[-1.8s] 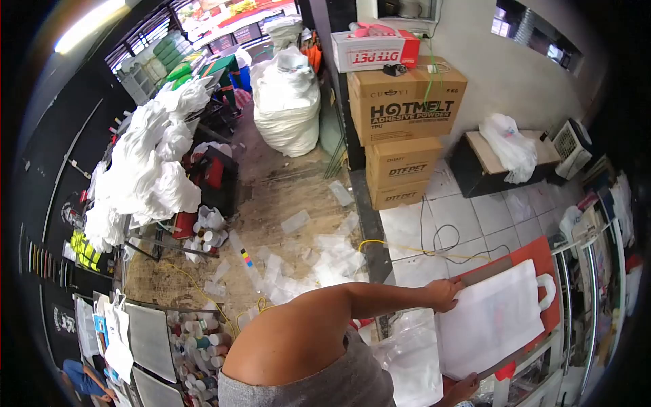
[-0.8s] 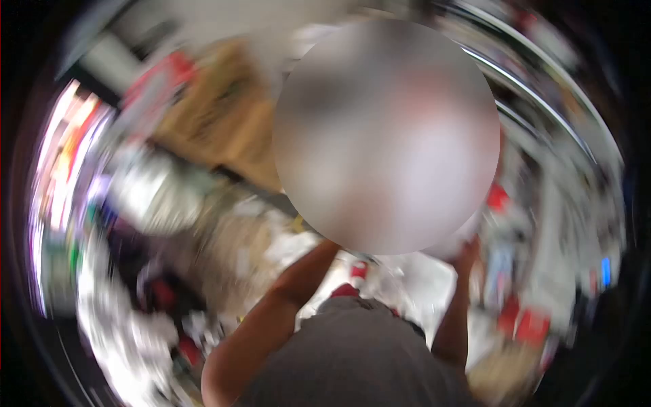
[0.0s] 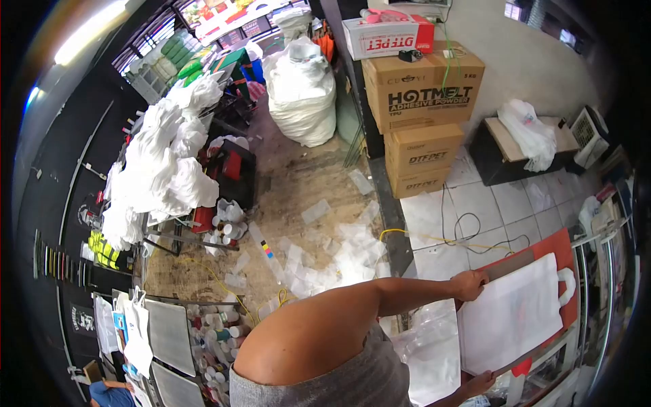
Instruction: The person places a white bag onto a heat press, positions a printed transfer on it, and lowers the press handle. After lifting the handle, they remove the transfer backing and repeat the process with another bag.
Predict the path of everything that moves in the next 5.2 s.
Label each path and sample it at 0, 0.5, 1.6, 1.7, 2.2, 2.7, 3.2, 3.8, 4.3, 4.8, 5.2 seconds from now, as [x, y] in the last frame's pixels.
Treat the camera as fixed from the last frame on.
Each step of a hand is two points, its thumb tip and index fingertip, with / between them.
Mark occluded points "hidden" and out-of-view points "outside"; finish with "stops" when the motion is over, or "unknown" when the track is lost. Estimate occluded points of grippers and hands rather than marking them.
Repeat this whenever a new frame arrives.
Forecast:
left hand: [480, 286]/[483, 280] [480, 284]/[482, 281] [482, 288]/[489, 281] [480, 287]/[486, 280] [483, 282]/[486, 280] [357, 306]/[356, 301] [367, 342]/[367, 335] [364, 342]/[364, 336] [360, 349]/[358, 344] [366, 354]/[365, 348] [368, 355]/[368, 349]
right hand: [492, 369]/[493, 368] [484, 373]/[493, 371] [491, 373]/[499, 371] [490, 373]/[498, 371] [485, 385]/[488, 384] outside outside outside [451, 403]/[451, 402] outside outside

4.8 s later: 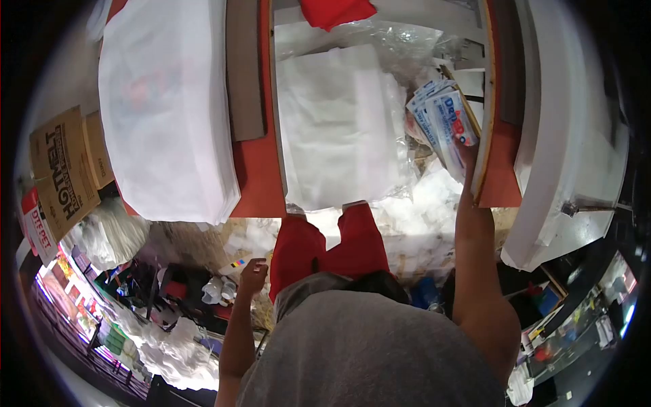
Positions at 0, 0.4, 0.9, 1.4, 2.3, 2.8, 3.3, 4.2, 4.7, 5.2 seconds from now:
printed DepED transfer sheet: [455, 127] [425, 167] [314, 293] [112, 127] [117, 110] [120, 109] [120, 109] [120, 109] hidden hidden
heat press head with control box and handle: [575, 127] [575, 127] [575, 127] [575, 127] [575, 127] [575, 127] hidden outside [149, 35] [117, 49]
left hand: [265, 263]/[263, 258] [266, 263]/[264, 257] [305, 293]/[308, 270] [87, 142]/[86, 128] [106, 156]/[95, 136] [90, 170]/[77, 155] [172, 225]/[174, 222] [229, 234]/[231, 232] [296, 286]/[299, 283] [321, 304]/[323, 300]
right hand: [461, 135]/[462, 133] [475, 148]/[476, 145] [338, 285]/[334, 279] [132, 107]/[153, 48] unknown

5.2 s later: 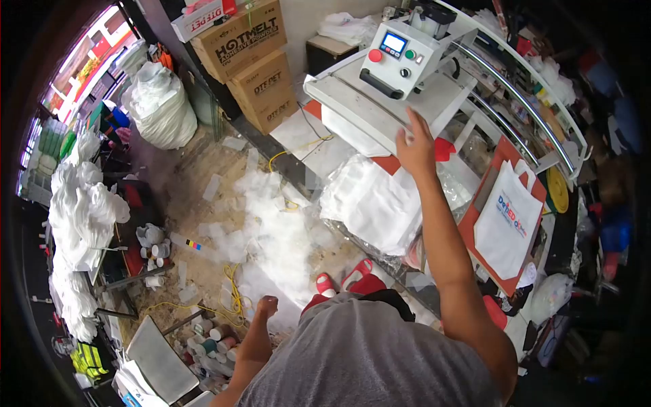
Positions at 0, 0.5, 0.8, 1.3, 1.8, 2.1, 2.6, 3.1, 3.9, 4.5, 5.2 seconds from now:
printed DepED transfer sheet: [512, 215] [512, 215] [512, 215] [513, 218] [494, 208] [462, 231] [402, 268] hidden hidden hidden hidden
white tote bag: hidden [387, 195] [387, 195] [387, 195] [387, 195] [387, 195] [387, 195] [386, 205] [397, 243] [538, 197] [503, 222]
left hand: [276, 298]/[277, 300] [358, 171]/[351, 171] [473, 149]/[470, 148] [527, 243]/[531, 236] [505, 197]/[501, 195] [401, 220]/[391, 219] [386, 271]/[382, 270] [298, 294]/[293, 295] [360, 264]/[356, 246] [541, 161]/[548, 152] [493, 216]/[493, 202]
right hand: [402, 127]/[410, 105] [481, 269]/[482, 265] [522, 282]/[521, 280] [530, 250]/[533, 250] [528, 249]/[531, 249] [526, 248]/[528, 251] [481, 250]/[479, 249] [394, 229]/[405, 237] [426, 252]/[427, 225] [580, 215]/[576, 210] [523, 248]/[523, 239]

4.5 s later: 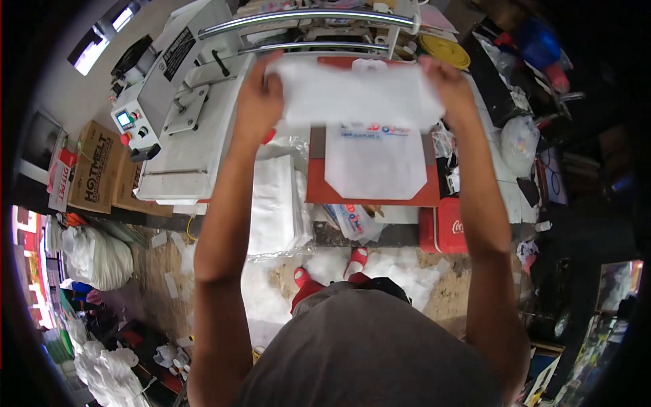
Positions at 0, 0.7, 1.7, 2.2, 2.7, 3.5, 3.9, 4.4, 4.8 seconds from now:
white tote bag: [354, 94] [373, 137] [372, 139] stops
printed DepED transfer sheet: hidden hidden hidden hidden [363, 221] [351, 221] [352, 249] [346, 245] [334, 245]
left hand: [272, 75]/[279, 54] [336, 152]/[330, 136] [333, 164]/[323, 149] [333, 167]/[327, 154] [277, 224]/[275, 219] [258, 304]/[256, 297] [337, 247]/[336, 239] [312, 237]/[311, 236] [299, 237]/[297, 236]
right hand: [426, 62]/[419, 61] [415, 146]/[410, 136] [415, 163]/[420, 149] [416, 163]/[420, 148] [426, 212]/[426, 213] [362, 218]/[364, 216] [374, 228]/[372, 221] [379, 223]/[376, 223] [369, 223]/[367, 224]

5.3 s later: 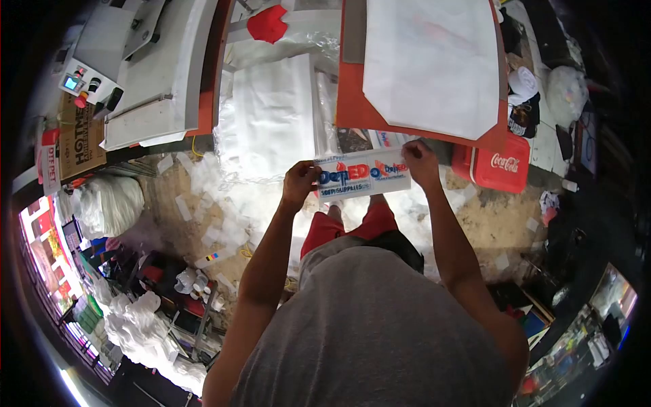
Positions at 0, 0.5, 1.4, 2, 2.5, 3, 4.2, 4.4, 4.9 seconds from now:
heat press head with control box and handle: [144, 46] [144, 46] [144, 46] [144, 46] [144, 46] [144, 46] [144, 46] [146, 30] [176, 20]
printed DepED transfer sheet: [363, 174] [365, 179] [396, 214] [443, 34] [456, 31] stops
left hand: [318, 166]/[316, 160] [322, 173]/[317, 164] [381, 201]/[387, 179] [388, 7]/outside [411, 53]/[407, 28] [406, 59]/[401, 31] [119, 93]/[105, 95] [112, 85]/[109, 95] [147, 68]/[139, 76]
right hand: [405, 149]/[405, 145] [403, 150]/[403, 148] [414, 185]/[415, 179] [516, 85]/[525, 76] [474, 81]/[486, 60] [474, 80]/[486, 58] [537, 142]/[542, 132] [527, 165]/[531, 154] [454, 133]/[460, 116]

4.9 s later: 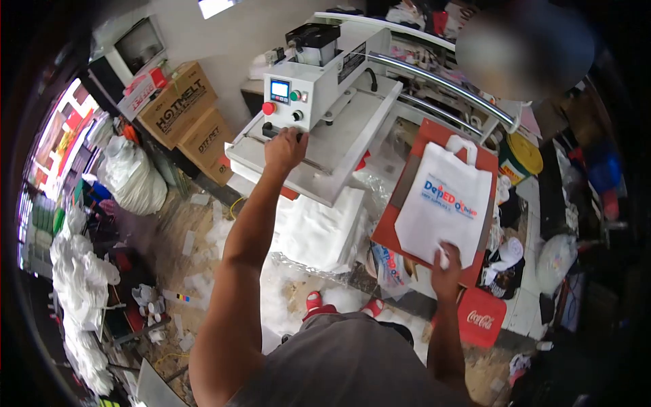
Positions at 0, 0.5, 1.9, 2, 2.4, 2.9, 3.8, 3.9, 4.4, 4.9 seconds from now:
printed DepED transfer sheet: hidden [284, 134] [284, 134] [284, 134] [284, 135] [270, 142] [294, 282] [292, 280] hidden hidden
heat press head with control box and handle: [317, 117] [388, 149] [457, 178] stops
white tote bag: [315, 229] [315, 229] [315, 229] [315, 229] hidden hidden [321, 221] [324, 223] [317, 220] [284, 242]
left hand: [305, 135]/[293, 134] [287, 254]/[288, 254] [253, 196]/[253, 197] [251, 170]/[252, 169] [291, 143]/[294, 136] [234, 124]/[233, 123] [250, 264]/[251, 265] [237, 260]/[237, 260] [250, 263]/[248, 263] [266, 235]/[267, 223]
right hand: [438, 250]/[443, 241] [352, 171]/[365, 169] [357, 185]/[363, 178] [319, 165]/[327, 159] [309, 151]/[330, 157] [309, 152]/[330, 156] [333, 250]/[345, 254] [333, 253]/[343, 256] [326, 248]/[331, 250] [325, 268]/[325, 270]

